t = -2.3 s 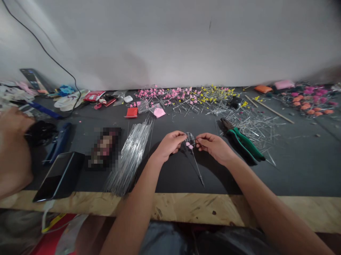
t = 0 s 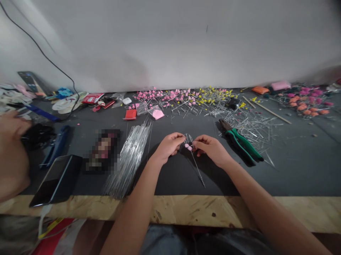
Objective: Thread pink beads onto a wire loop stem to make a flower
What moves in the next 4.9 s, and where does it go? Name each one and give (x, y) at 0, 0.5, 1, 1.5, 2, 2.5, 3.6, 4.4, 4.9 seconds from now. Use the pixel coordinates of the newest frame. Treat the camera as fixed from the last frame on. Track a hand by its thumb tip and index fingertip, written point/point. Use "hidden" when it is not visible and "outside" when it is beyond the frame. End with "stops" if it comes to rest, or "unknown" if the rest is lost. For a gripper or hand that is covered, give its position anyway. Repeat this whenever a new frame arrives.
right hand: (194, 143)/(194, 144) (194, 143)/(194, 143) (193, 143)/(191, 143) (193, 144)/(191, 142) (192, 144)/(193, 142) (193, 144)/(192, 143) (193, 144)/(191, 144) (194, 146)/(193, 151) (189, 154)/(190, 155)

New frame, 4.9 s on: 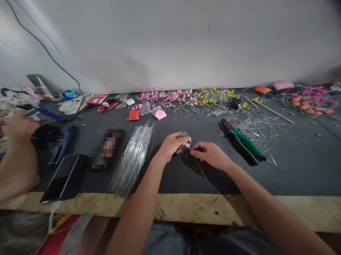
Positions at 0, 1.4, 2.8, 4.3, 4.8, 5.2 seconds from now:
wire loop stem with pink beads: (192, 151) (186, 143) (186, 141) (183, 136) stops
left hand: (191, 138)/(189, 141) (170, 127)/(172, 129) (187, 134)/(188, 131) (177, 130)/(179, 128) (176, 131)/(179, 129) (175, 128)/(176, 126)
right hand: (192, 153)/(193, 154) (188, 144)/(189, 146) (190, 135)/(187, 133) (187, 129)/(186, 130) (185, 128)/(186, 129) (189, 138)/(185, 138)

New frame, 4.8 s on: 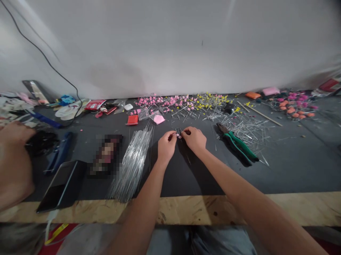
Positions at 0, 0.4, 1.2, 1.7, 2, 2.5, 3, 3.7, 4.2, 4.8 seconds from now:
wire loop stem with pink beads: (181, 142) (182, 141) (182, 140) (184, 135) (185, 131) stops
left hand: (175, 135)/(177, 133) (174, 133)/(174, 131) (173, 133)/(173, 132) (173, 134)/(174, 132) (176, 135)/(176, 132) (190, 142)/(190, 147) (194, 146)/(193, 140) (194, 146)/(194, 146) (183, 137)/(185, 134) (193, 145)/(193, 142)
right hand: (184, 132)/(184, 133) (187, 142)/(184, 141) (190, 165)/(182, 155) (187, 156)/(181, 149) (186, 152)/(181, 145) (191, 145)/(190, 141) (193, 143)/(191, 144) (194, 144)/(194, 148) (199, 138)/(198, 137) (194, 145)/(193, 144)

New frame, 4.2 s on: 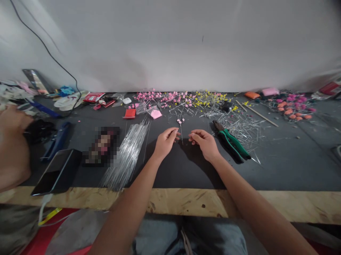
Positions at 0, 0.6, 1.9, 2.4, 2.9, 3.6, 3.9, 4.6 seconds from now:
small pink bead: (185, 140) (184, 139) hidden (167, 131) (164, 130) (158, 132) (156, 133) hidden
left hand: (177, 132)/(179, 130) (186, 141)/(186, 138) (175, 130)/(176, 129) (169, 131)/(169, 131) (165, 131)/(168, 128) (161, 132)/(164, 125) (179, 139)/(187, 133) (168, 129)/(170, 126)
right hand: (192, 134)/(192, 133) (187, 140)/(187, 139) (192, 134)/(189, 132) (191, 136)/(191, 135) (188, 137)/(188, 138) (189, 136)/(187, 136) (189, 137)/(188, 140) (186, 148)/(180, 141)

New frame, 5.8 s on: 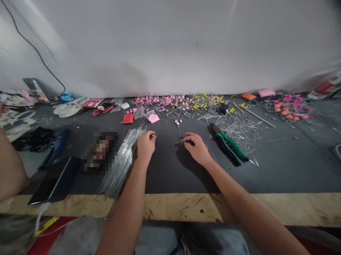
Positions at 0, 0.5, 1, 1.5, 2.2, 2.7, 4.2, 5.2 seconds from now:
small pink bead: (153, 135) (181, 142) (184, 142) (183, 141) (188, 126) hidden hidden (194, 124)
left hand: (155, 136)/(156, 134) (182, 142)/(181, 139) (184, 143)/(184, 142) (182, 143)/(183, 144) (170, 135)/(169, 136) (171, 134)/(170, 134) (171, 135)/(170, 134) (173, 137)/(173, 138)
right hand: (186, 144)/(183, 141) (181, 146)/(181, 141) (185, 142)/(184, 142) (186, 141)/(184, 139) (191, 127)/(190, 126) (189, 128)/(190, 127) (193, 122)/(191, 121) (194, 133)/(195, 125)

